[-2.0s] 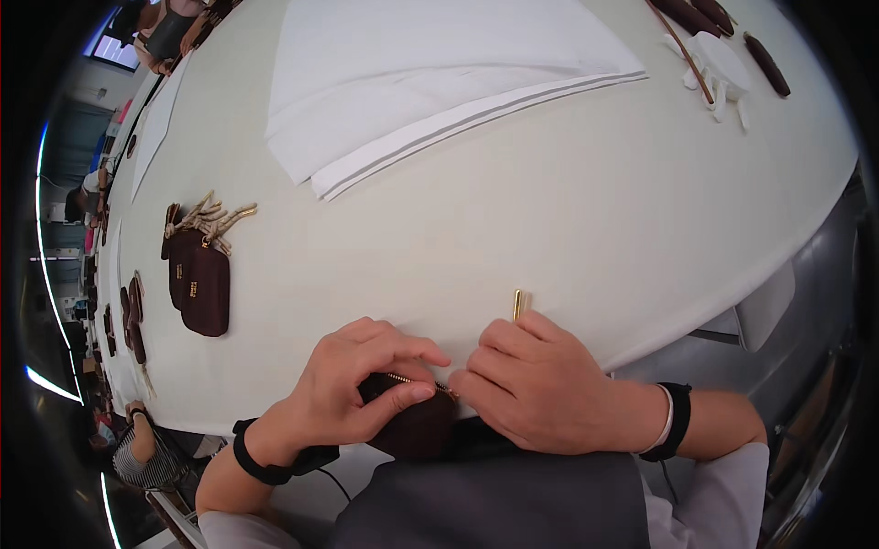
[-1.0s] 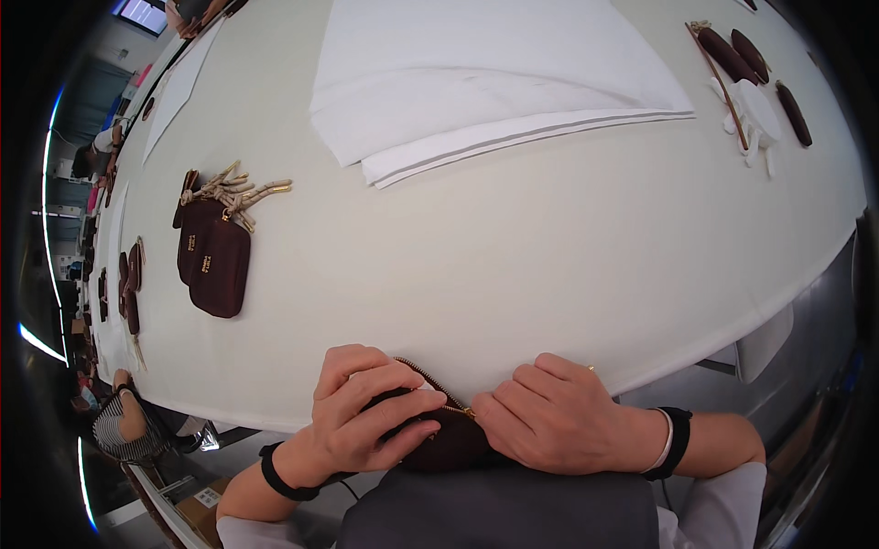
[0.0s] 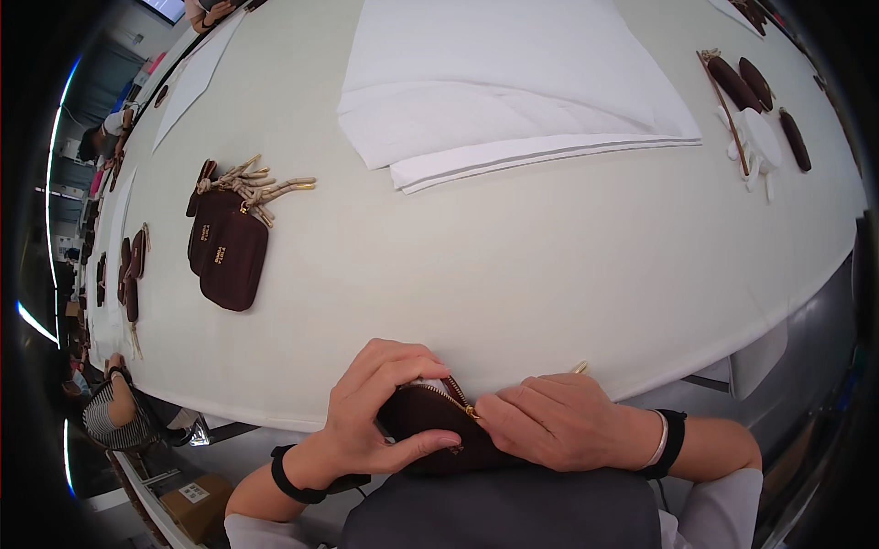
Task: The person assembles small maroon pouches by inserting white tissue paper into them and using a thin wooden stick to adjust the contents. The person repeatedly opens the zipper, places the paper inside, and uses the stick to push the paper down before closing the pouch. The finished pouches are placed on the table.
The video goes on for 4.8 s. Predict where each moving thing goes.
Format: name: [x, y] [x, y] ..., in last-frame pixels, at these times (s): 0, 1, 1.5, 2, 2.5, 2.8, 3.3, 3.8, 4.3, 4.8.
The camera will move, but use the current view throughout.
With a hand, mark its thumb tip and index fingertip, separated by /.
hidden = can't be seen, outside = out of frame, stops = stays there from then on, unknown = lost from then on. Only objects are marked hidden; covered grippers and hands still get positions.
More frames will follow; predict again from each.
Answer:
maroon zip pouch with cord pull: [437, 425] [474, 434] [493, 442] [507, 449] [504, 403] [508, 370] [529, 354] [540, 345] [534, 362] [501, 375]
left hand: [458, 432]/[443, 368] [505, 464]/[498, 415] [521, 468]/[515, 436] [542, 485]/[539, 427] [532, 456]/[523, 345] [534, 414]/[526, 317] [535, 391]/[544, 299] [529, 346]/[573, 297] [569, 410]/[564, 276] [542, 394]/[523, 298]
right hand: [494, 418]/[491, 407] [549, 416]/[546, 404] [555, 415]/[553, 407] [555, 428]/[542, 419] [543, 365]/[546, 339] [562, 321]/[564, 288] [550, 381]/[544, 309] [578, 393]/[575, 373] [584, 376]/[590, 302] [607, 338]/[611, 320]

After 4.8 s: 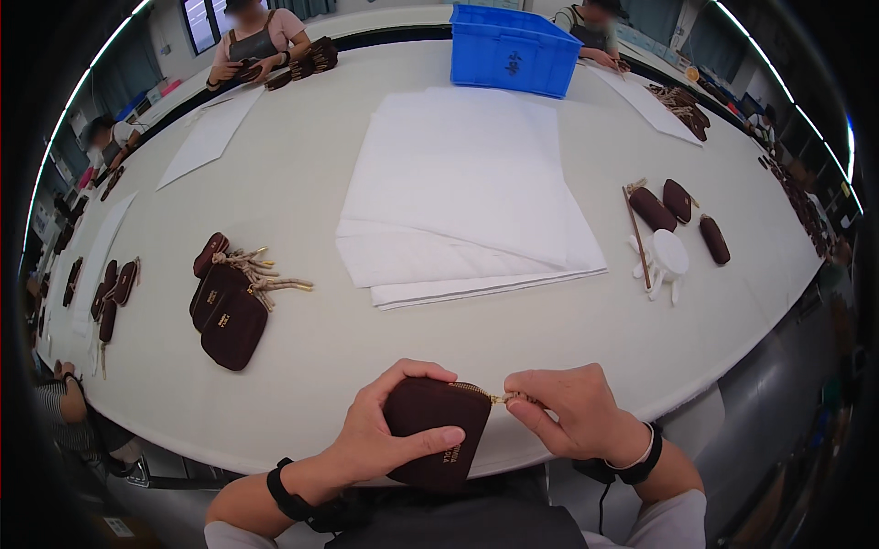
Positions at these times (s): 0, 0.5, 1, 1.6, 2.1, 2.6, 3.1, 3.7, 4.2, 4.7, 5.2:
maroon zip pouch with cord pull: [438, 430] [404, 429] [371, 453] [350, 463] [367, 471] [380, 471] [389, 459] [390, 451] [395, 443] [376, 425] [348, 400]
thin wooden stick: [637, 237] [632, 225] [630, 232] [474, 463] [491, 479] [478, 477] [476, 468] [481, 450] [473, 443] [465, 431] [502, 361]
left hand: [465, 440]/[453, 384] [420, 430]/[401, 384] [377, 465]/[367, 417] [360, 494]/[349, 442] [379, 502]/[373, 459] [394, 499]/[382, 449] [413, 473]/[396, 427] [410, 467]/[398, 419] [417, 449]/[401, 405] [398, 425]/[365, 380] [353, 389]/[324, 349]
right hand: [508, 407]/[511, 396] [625, 272]/[631, 251] [669, 277]/[667, 254] [579, 459]/[555, 444] [582, 461]/[563, 450] [563, 474]/[539, 463] [540, 476]/[517, 460] [538, 452]/[514, 441] [559, 447]/[524, 432] [515, 439]/[490, 425] [575, 376]/[564, 361]

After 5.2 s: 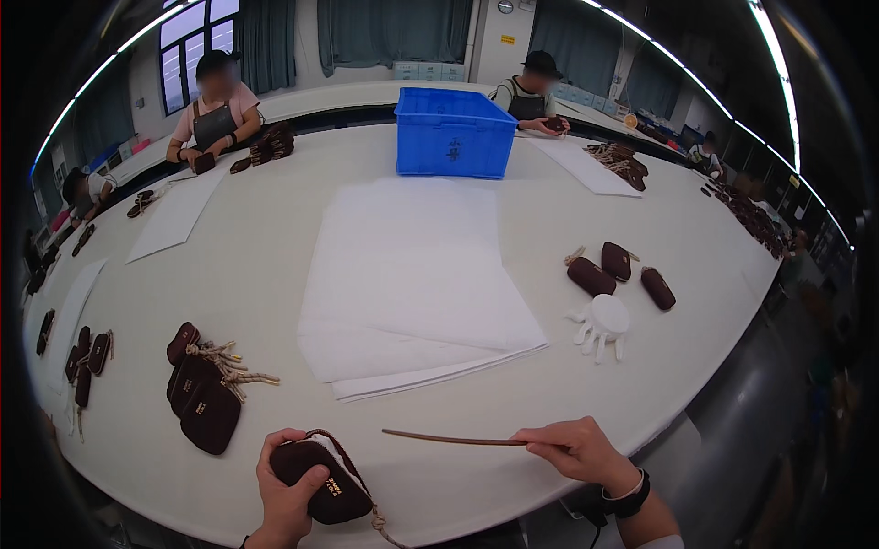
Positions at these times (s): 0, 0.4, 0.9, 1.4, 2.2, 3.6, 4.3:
maroon zip pouch with cord pull: [324, 479] [366, 482] [352, 488] [354, 494] [417, 543] outside outside
thin wooden stick: [457, 439] [563, 326] stops
left hand: [328, 469]/[298, 435] [367, 476]/[340, 441] [342, 485]/[315, 446] [335, 506]/[308, 451] [412, 545]/[409, 531] outside/[405, 543] outside
right hand: [528, 444]/[516, 432] [476, 477]/[470, 431] [407, 520]/[405, 483] [406, 502]/[390, 497] [417, 544]/[430, 531] [430, 543]/[438, 538] [450, 545]/[460, 537]

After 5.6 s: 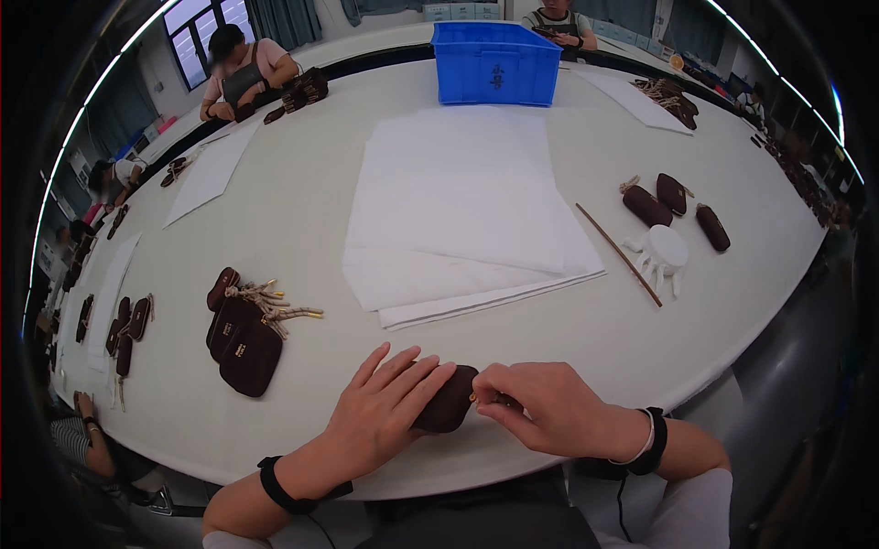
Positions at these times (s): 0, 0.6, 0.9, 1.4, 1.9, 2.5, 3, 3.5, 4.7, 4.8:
maroon zip pouch with cord pull: [444, 398] [462, 404] [470, 406] [469, 407] [464, 409] [424, 395] stops
white glove-wrapped round pad: [665, 250] [665, 250] [665, 250] [652, 254] [680, 236] [476, 399] [476, 371] [486, 365] [472, 368] [462, 371]
left hand: [431, 417]/[449, 366] [437, 445]/[442, 378] [444, 453]/[442, 390] [454, 451]/[437, 394] [468, 449]/[443, 389] [452, 468]/[426, 399] [402, 470]/[397, 444] [393, 458]/[383, 437] [323, 543]/[299, 528] [350, 512]/[327, 486]
right hand: [485, 411]/[491, 397] [523, 411]/[519, 377] [526, 402]/[523, 366] [640, 265]/[659, 230] [674, 233]/[682, 207] [503, 438]/[447, 400] [482, 415]/[444, 363] [590, 149]/[593, 156] [467, 406]/[442, 353] [463, 410]/[437, 356]

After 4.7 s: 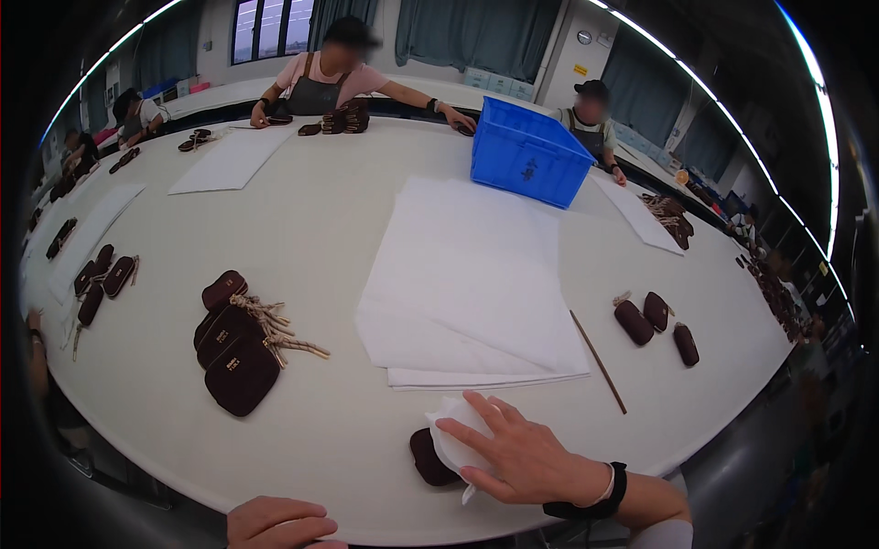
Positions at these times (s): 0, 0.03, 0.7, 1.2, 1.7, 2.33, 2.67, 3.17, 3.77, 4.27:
maroon zip pouch with cord pull: [433, 457] [433, 457] [430, 464] [453, 477] [445, 486] [425, 491] [441, 486] [407, 492] [448, 484] [448, 484]
white glove-wrapped round pad: [464, 439] [455, 440] [455, 437] [566, 442] [521, 485] [450, 475] [542, 457] [434, 480] [478, 469] [533, 462]
left hand: outside outside/[335, 533] [441, 509]/[414, 438] [430, 511]/[427, 443] [437, 522]/[410, 440] [440, 526]/[417, 446] [437, 527]/[410, 446] [438, 528]/[406, 442] [432, 537]/[402, 441] [427, 536]/[396, 441]
right hand: [458, 472]/[443, 422] [453, 475]/[438, 424] [445, 476]/[440, 411] [604, 442]/[547, 393] [493, 523]/[510, 458] [503, 503]/[558, 421] [480, 496]/[527, 426] [412, 501]/[411, 455] [472, 498]/[491, 433] [501, 496]/[530, 431]

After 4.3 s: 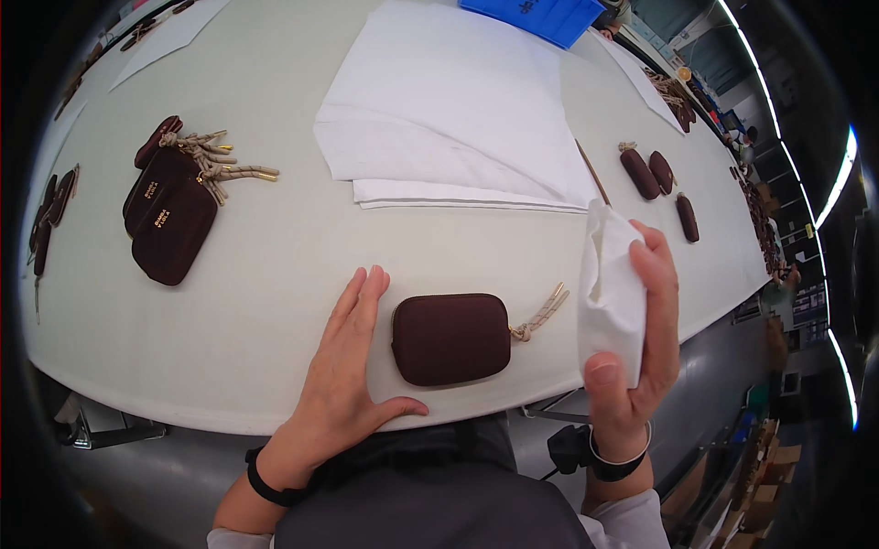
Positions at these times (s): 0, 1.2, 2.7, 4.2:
maroon zip pouch with cord pull: [450, 339] [479, 341] [405, 186] [413, 193]
white glove-wrapped round pad: [613, 295] [649, 245] [665, 247] [665, 247]
left hand: [422, 413]/[379, 274] [460, 383]/[494, 292] [339, 155]/[382, 143] [329, 156]/[379, 143]
right hand: [534, 356]/[578, 256] [643, 241]/[660, 218] [494, 157]/[452, 149] [474, 189]/[453, 154]

